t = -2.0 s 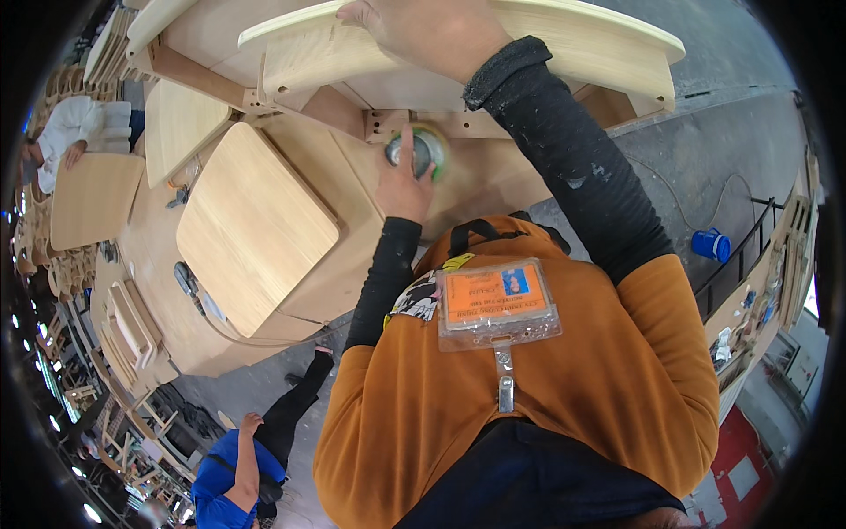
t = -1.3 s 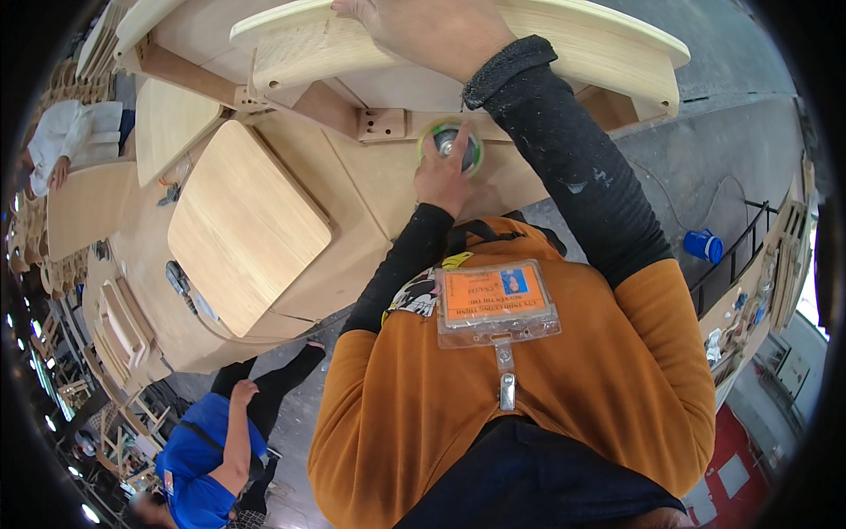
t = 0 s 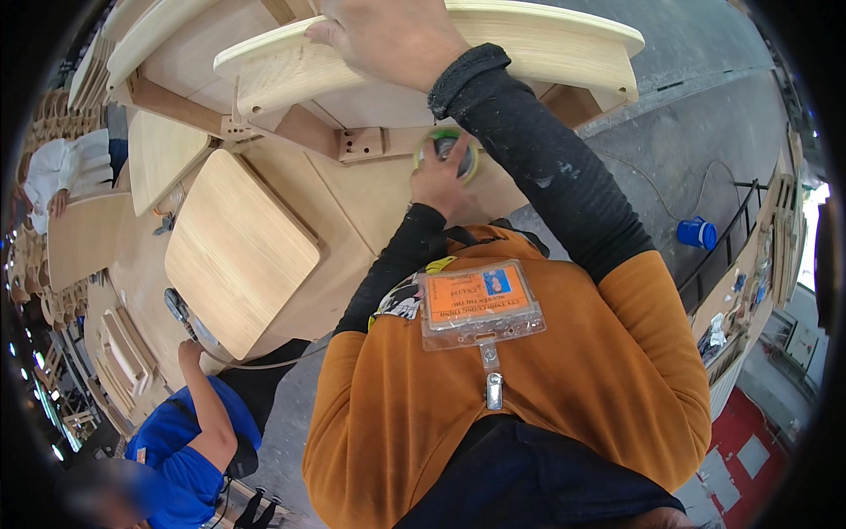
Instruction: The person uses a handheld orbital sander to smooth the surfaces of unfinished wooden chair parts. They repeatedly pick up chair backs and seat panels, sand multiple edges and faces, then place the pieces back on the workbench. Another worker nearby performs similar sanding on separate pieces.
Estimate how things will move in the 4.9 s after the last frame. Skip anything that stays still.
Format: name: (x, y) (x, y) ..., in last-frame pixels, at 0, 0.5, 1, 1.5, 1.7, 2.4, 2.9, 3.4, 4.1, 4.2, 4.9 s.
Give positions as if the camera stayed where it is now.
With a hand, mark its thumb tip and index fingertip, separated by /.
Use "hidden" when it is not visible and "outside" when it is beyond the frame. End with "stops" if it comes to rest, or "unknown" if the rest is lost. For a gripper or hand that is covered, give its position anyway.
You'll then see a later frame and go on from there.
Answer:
orbital sander with green pad: (447, 155) (420, 164) (440, 158) (399, 189) (415, 171) (406, 189) (249, 280) (285, 254) (286, 258) (265, 272) (339, 274)
wooden chair seat with frame: (416, 95) (413, 94) (419, 95) (413, 87) (414, 89) (427, 91) (443, 125) (455, 166) (438, 157) stops
left hand: (461, 177)/(464, 139) (435, 181)/(418, 140) (455, 177)/(459, 139) (418, 204)/(395, 163) (428, 187)/(418, 148) (415, 198)/(384, 156) (264, 286)/(185, 271) (277, 259)/(202, 209) (276, 256)/(205, 206) (264, 258)/(188, 213) (328, 249)/(265, 196)
right hand: (321, 35)/(353, 36) (310, 34)/(326, 26) (314, 50)/(321, 22) (337, 33)/(333, 11) (338, 34)/(335, 17) (454, 31)/(457, 6) (433, 95)/(455, 76) (424, 137)/(446, 118) (424, 135)/(442, 112) (425, 136)/(444, 111) (426, 132)/(445, 103)

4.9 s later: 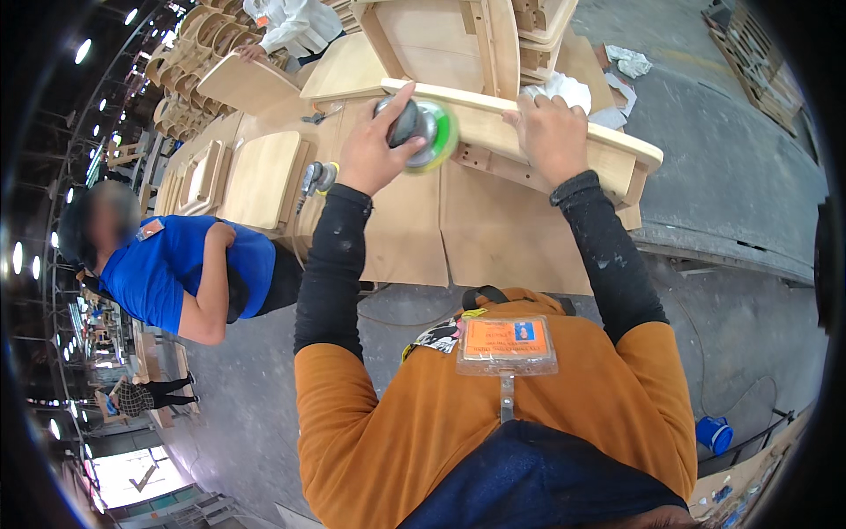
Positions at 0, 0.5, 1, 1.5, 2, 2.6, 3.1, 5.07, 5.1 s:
orbital sander with green pad: (415, 130) (414, 125) (432, 130) (436, 121) (455, 143) (423, 188) (403, 183) (431, 138) (443, 131)
wooden chair seat with frame: (509, 142) (518, 131) (521, 132) (522, 128) (529, 128) (521, 124) (527, 127) (542, 140) (546, 142)
left hand: (417, 145)/(409, 87) (427, 136)/(391, 94) (453, 144)/(395, 116) (448, 131)/(448, 71) (465, 164)/(452, 114) (427, 182)/(409, 149) (495, 84)/(493, 61) (406, 150)/(390, 92) (416, 146)/(403, 86)
right hand: (506, 118)/(526, 110) (514, 95)/(532, 92) (525, 88)/(544, 89) (528, 86)/(548, 92) (532, 78)/(550, 82) (522, 88)/(541, 91) (585, 98)/(590, 87) (639, 138)/(631, 131) (639, 139)/(632, 132)

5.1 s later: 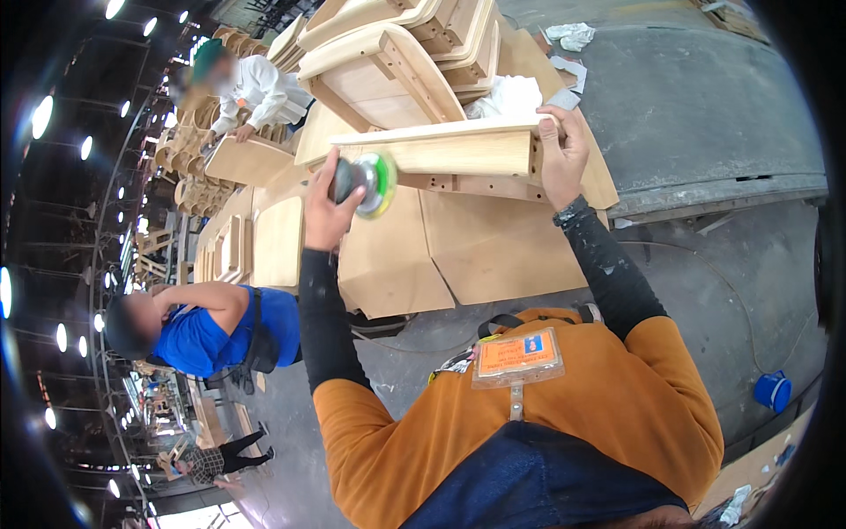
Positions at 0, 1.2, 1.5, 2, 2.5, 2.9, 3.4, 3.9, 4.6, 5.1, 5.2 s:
orbital sander with green pad: (360, 183) (426, 143) (365, 152) (425, 141) (422, 158) (433, 157) (430, 157) (479, 145) (478, 152) (418, 148) (431, 144)
wooden chair seat with frame: (452, 157) (478, 141) (457, 148) (467, 150) (473, 145) (473, 150) (475, 147) (462, 148) (458, 149) (469, 139) (473, 142)
left hand: (360, 195)/(333, 152) (421, 153)/(407, 96) (368, 153)/(347, 108) (428, 150)/(411, 92) (439, 162)/(385, 139) (453, 163)/(398, 148) (452, 161)/(394, 152) (504, 156)/(467, 113) (505, 159)/(456, 151) (434, 151)/(375, 123) (445, 150)/(403, 103)
right hand: (541, 117)/(537, 112) (546, 81)/(540, 81) (544, 83)/(541, 82) (542, 80)/(540, 81) (544, 74)/(540, 74) (548, 73)/(541, 73) (550, 76)/(543, 78) (552, 72)/(546, 73) stops

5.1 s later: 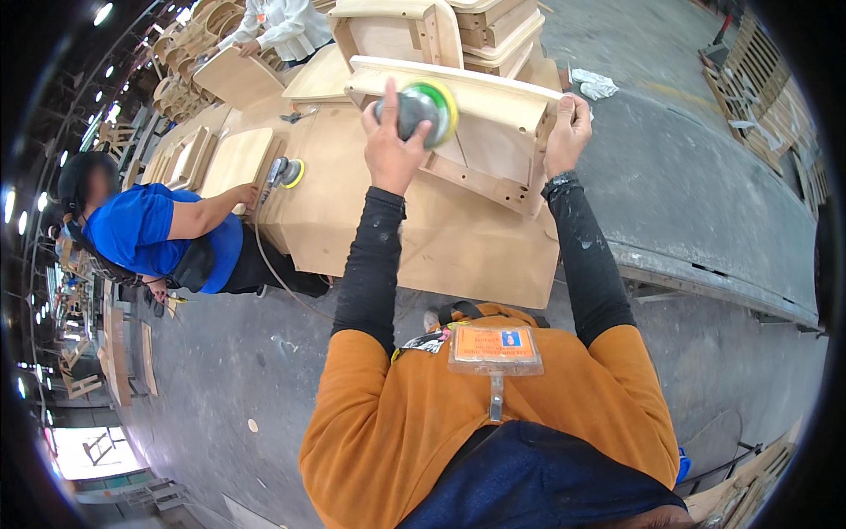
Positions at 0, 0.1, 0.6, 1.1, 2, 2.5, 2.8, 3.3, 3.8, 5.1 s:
orbital sander with green pad: (419, 115) (434, 116) (462, 127) (471, 146) (381, 185) (369, 168) (361, 169) stops
wooden chair seat with frame: (465, 130) (467, 134) (458, 136) (457, 134) (489, 147) (490, 145) (475, 131) (445, 130) (454, 117) (460, 118)
left hand: (431, 125)/(391, 77) (441, 128)/(425, 69) (475, 149)/(453, 99) (487, 171)/(451, 133) (394, 194)/(380, 163) (385, 176)/(364, 151) (367, 146)/(344, 133) (409, 86)/(405, 78) (422, 54)/(422, 61) (245, 139)/(217, 159)
right hand: (568, 97)/(559, 97) (566, 98)/(559, 98) (567, 96)/(563, 96) (569, 95)/(563, 95) (618, 150)/(623, 148) (620, 144)/(624, 143) (611, 141)/(609, 135) (578, 141)/(574, 138) (500, 102)/(508, 74) (522, 98)/(527, 81)

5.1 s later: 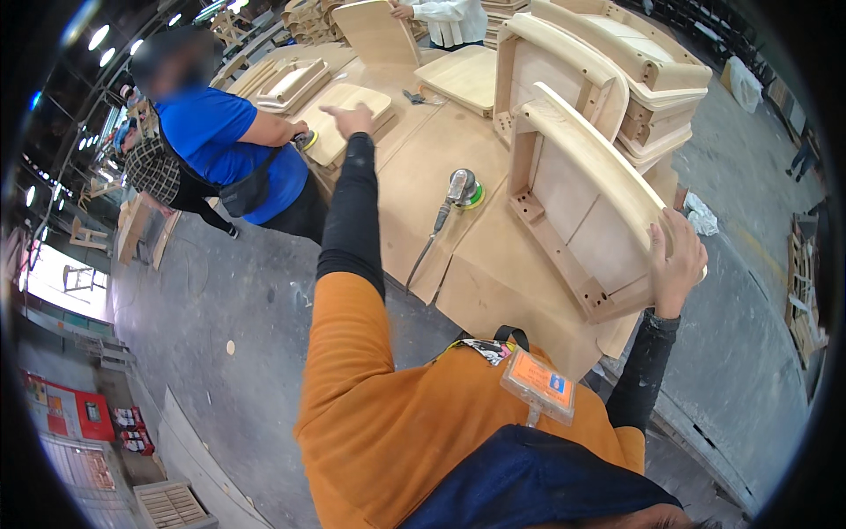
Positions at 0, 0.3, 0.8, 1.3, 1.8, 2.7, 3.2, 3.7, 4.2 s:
wooden chair seat with frame: (592, 212) (584, 210) (587, 209) (580, 209) (569, 208) (580, 216) stops
left hand: (367, 103)/(329, 107) (494, 82)/(488, 66) (593, 128)/(589, 132) (583, 123)/(581, 128) (566, 120)/(562, 120) (593, 133)/(586, 133) (580, 114)/(577, 116) stops
right hand: (655, 227)/(668, 214) (636, 222)/(650, 205) (632, 229)/(649, 210) (625, 225)/(645, 208) (607, 223)/(628, 204) (619, 244)/(641, 224) (618, 236)/(640, 218) stops

